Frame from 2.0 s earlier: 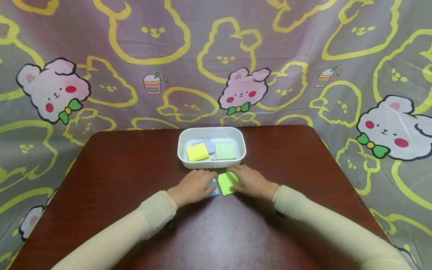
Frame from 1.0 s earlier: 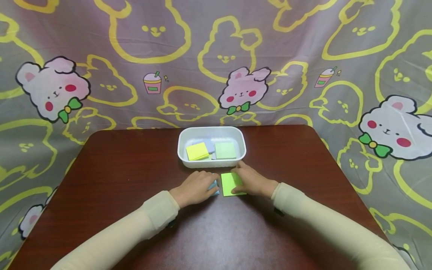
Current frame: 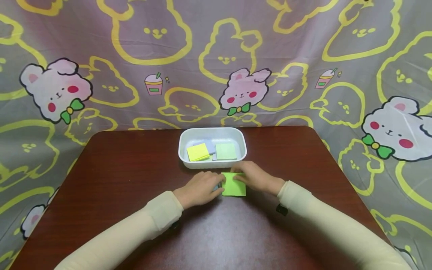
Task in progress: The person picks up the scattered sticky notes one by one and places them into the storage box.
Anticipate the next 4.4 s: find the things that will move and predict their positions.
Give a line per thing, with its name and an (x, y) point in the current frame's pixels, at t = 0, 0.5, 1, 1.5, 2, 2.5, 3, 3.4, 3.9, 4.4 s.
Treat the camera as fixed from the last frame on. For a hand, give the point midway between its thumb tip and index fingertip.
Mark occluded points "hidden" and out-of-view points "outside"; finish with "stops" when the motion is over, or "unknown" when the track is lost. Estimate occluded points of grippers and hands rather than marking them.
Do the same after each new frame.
bright green sticky note pad: (234, 184) (235, 180) (238, 178) (241, 170) (242, 166) (241, 164) (242, 161) (242, 157) (240, 153) (235, 150)
left hand: (224, 186) (223, 183) (225, 179) (227, 178) (228, 174) (229, 170) (227, 167) (227, 164) (227, 161) (223, 154)
right hand: (232, 177) (233, 172) (236, 170) (239, 163) (240, 159) (239, 158) (240, 154) (241, 150) (238, 145) (234, 142)

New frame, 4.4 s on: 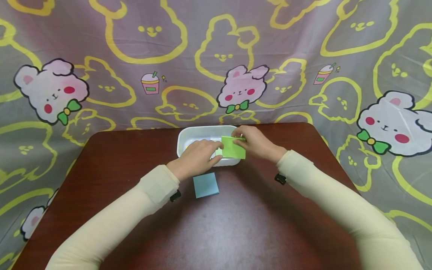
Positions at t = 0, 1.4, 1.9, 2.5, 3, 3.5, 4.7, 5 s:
bright green sticky note pad: (234, 148) (229, 144) (227, 144) stops
left hand: (221, 153) (215, 149) (214, 147) (211, 146) (208, 144) stops
right hand: (232, 141) (228, 136) (226, 136) (224, 137) (222, 138) (222, 138) (226, 139) (226, 140)

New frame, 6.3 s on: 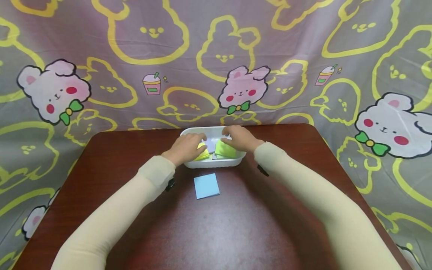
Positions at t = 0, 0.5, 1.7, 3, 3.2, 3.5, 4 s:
left hand: (206, 143) (206, 144) (207, 147) (209, 156) (209, 158) (209, 160) (208, 163)
right hand: (221, 138) (219, 140) (219, 148) (220, 159) (220, 161) (220, 164) (220, 168)

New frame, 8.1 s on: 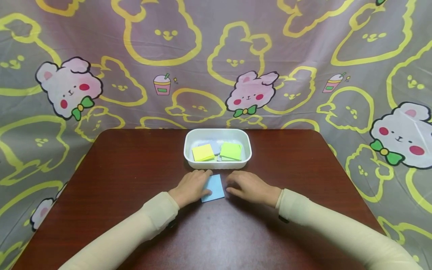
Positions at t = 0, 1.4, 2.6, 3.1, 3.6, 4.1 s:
light blue sticky note pad: (212, 188) (211, 189) (209, 185) (208, 183) (207, 181) (207, 179)
left hand: (211, 185) (209, 178) (207, 175) (206, 172) (206, 170) (206, 167)

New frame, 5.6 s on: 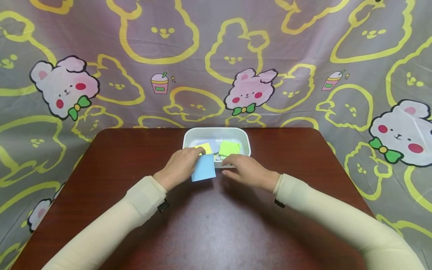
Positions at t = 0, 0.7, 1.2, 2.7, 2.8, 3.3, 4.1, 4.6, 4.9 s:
light blue sticky note pad: (203, 167) (203, 162) (202, 159) (202, 145) (201, 145) (202, 142) (205, 141) (205, 142) (206, 145)
left hand: (202, 155) (201, 150) (200, 146) (197, 134) (197, 134) (197, 131) (200, 131) (200, 133) (201, 134)
right hand: (222, 170) (224, 165) (224, 160) (225, 149) (225, 149) (224, 146) stops

